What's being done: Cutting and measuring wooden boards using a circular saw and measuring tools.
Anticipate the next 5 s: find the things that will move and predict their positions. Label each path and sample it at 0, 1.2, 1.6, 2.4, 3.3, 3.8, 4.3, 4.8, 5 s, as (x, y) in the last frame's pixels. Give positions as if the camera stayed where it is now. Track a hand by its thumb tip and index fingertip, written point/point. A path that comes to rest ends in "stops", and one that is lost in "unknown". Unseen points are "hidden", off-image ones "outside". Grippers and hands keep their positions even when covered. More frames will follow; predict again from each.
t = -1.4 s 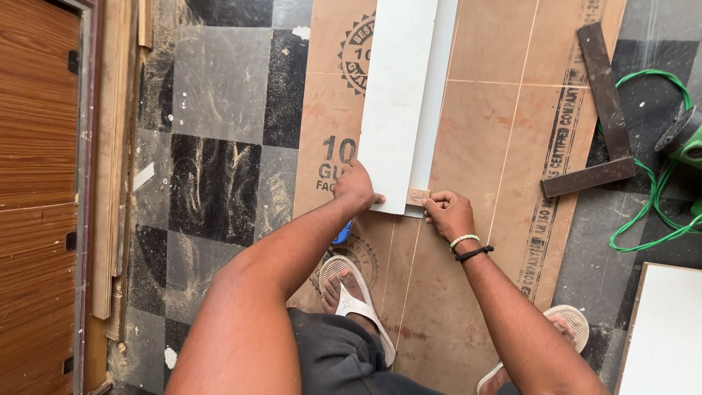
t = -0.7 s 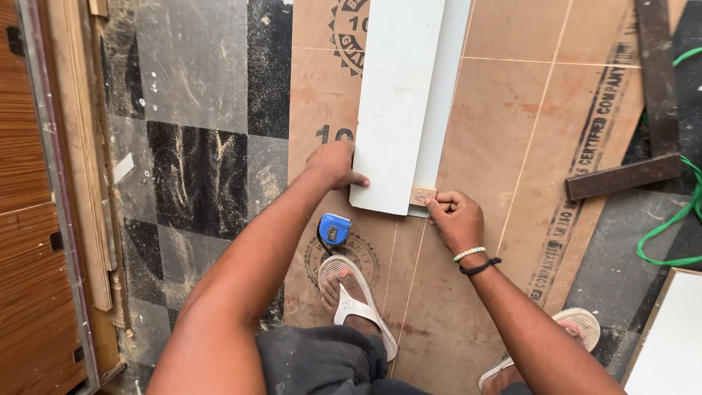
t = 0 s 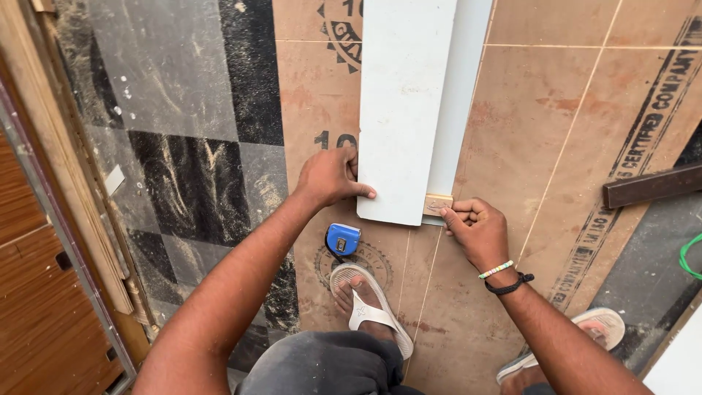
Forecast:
small wooden spacer block: (438, 205) (437, 204) (439, 203) (438, 207) (474, 244) (674, 334) (637, 362) stops
green circular saw with wooden base plate: outside outside outside outside outside outside outside (655, 299) (615, 302)
long white laminated board: (404, 101) outside stops
left hand: (374, 201)/(351, 178) (377, 201)/(387, 97) (369, 199)/(424, 102) (416, 162)/(425, 95) (409, 170)/(416, 102) outside outside (672, 330)/(661, 326) (562, 290)/(557, 293)
right hand: (444, 210)/(449, 211) (443, 211)/(448, 219) (444, 209)/(447, 219) (448, 209)/(445, 218) (464, 246)/(478, 237) (661, 329)/(681, 329) (652, 349)/(654, 343) outside outside

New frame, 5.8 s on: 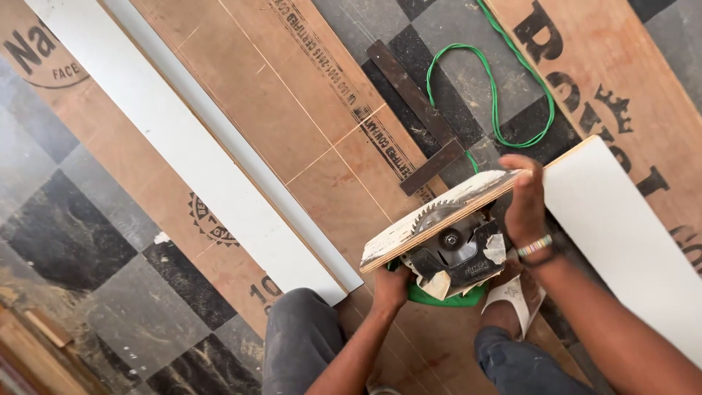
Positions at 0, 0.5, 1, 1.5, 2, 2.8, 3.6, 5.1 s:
green circular saw with wooden base plate: (448, 236) (460, 248) (457, 245) stops
right hand: (525, 180)/(508, 163) (498, 215)/(506, 170) (492, 203)/(496, 167) stops

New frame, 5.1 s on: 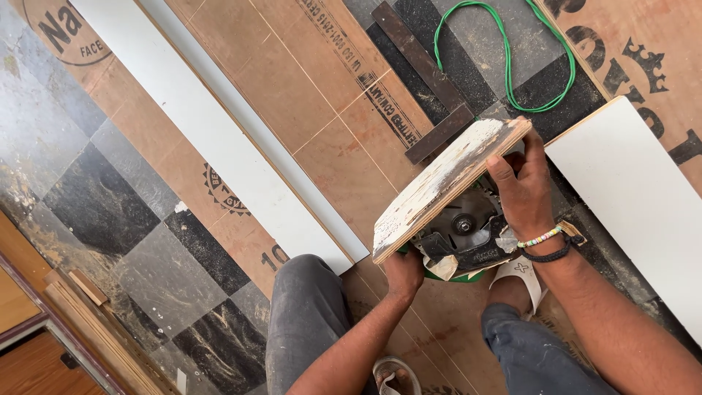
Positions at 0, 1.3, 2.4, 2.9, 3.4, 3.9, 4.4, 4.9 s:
green circular saw with wooden base plate: (457, 206) (458, 207) (451, 197) (461, 203) (418, 220) (411, 237) (406, 232) (401, 272)
left hand: (410, 242)/(408, 236) (411, 243)/(410, 241) (413, 227)/(407, 221) (433, 240)/(428, 235) (457, 261)/(471, 259) (456, 257)/(482, 255) (432, 267)/(456, 263) (276, 302)/(282, 301)
right hand: (492, 160)/(510, 123) (491, 162)/(500, 135) (532, 163)/(497, 151) (578, 159)/(520, 173) (378, 183)/(380, 179) (388, 206)/(398, 193) (400, 272)/(392, 276) (422, 320)/(412, 315)

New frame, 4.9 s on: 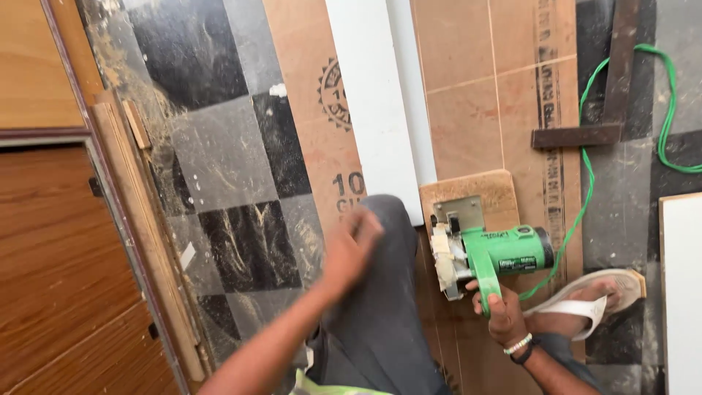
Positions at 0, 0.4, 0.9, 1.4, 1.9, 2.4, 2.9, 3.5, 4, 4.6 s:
green circular saw with wooden base plate: (483, 247) (481, 248) (478, 240) (476, 219) (473, 180) (468, 135) (461, 95) (451, 16) outside outside
left hand: (375, 221)/(374, 223) (377, 209)/(360, 199) (376, 206)/(359, 197) (375, 202)/(360, 195) (376, 201)/(362, 194) (376, 197)/(362, 192) (376, 194)/(362, 191) (378, 186)/(366, 185) outside outside
right hand: (493, 297)/(470, 289) (489, 299)/(470, 297) (486, 285)/(469, 285) (484, 262)/(466, 264) (482, 222)/(462, 227) (477, 167)/(456, 178) (472, 124)/(451, 142) (464, 38)/(441, 69) outside outside

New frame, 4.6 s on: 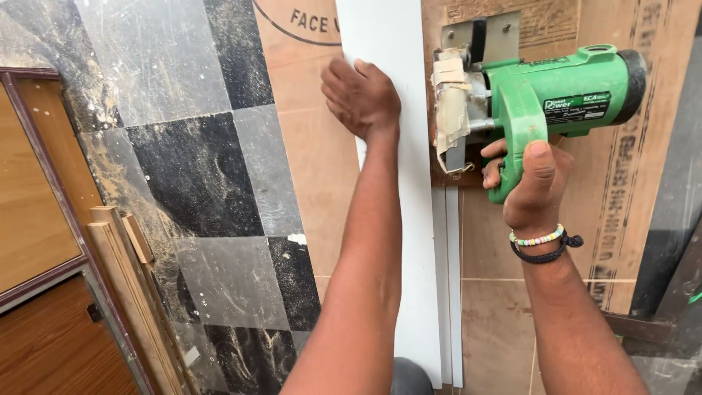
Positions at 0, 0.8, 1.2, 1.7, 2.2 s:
green circular saw with wooden base plate: (521, 99) outside outside outside outside
right hand: (539, 143)/(491, 155) outside outside outside outside

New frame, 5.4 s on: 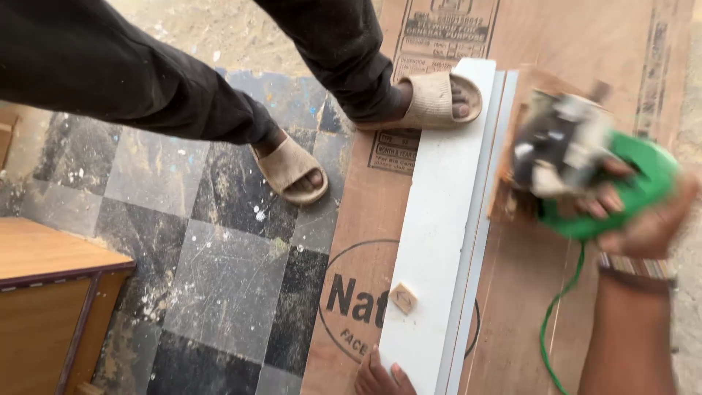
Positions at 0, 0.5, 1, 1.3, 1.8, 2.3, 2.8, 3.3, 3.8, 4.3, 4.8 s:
green circular saw with wooden base plate: (576, 159) (588, 271) (602, 394) (602, 394) (602, 394) outside outside outside outside outside outside
left hand: (392, 362)/(374, 349) (399, 361)/(377, 345) (399, 357)/(380, 341) (395, 352)/(377, 339) outside outside outside outside outside outside outside

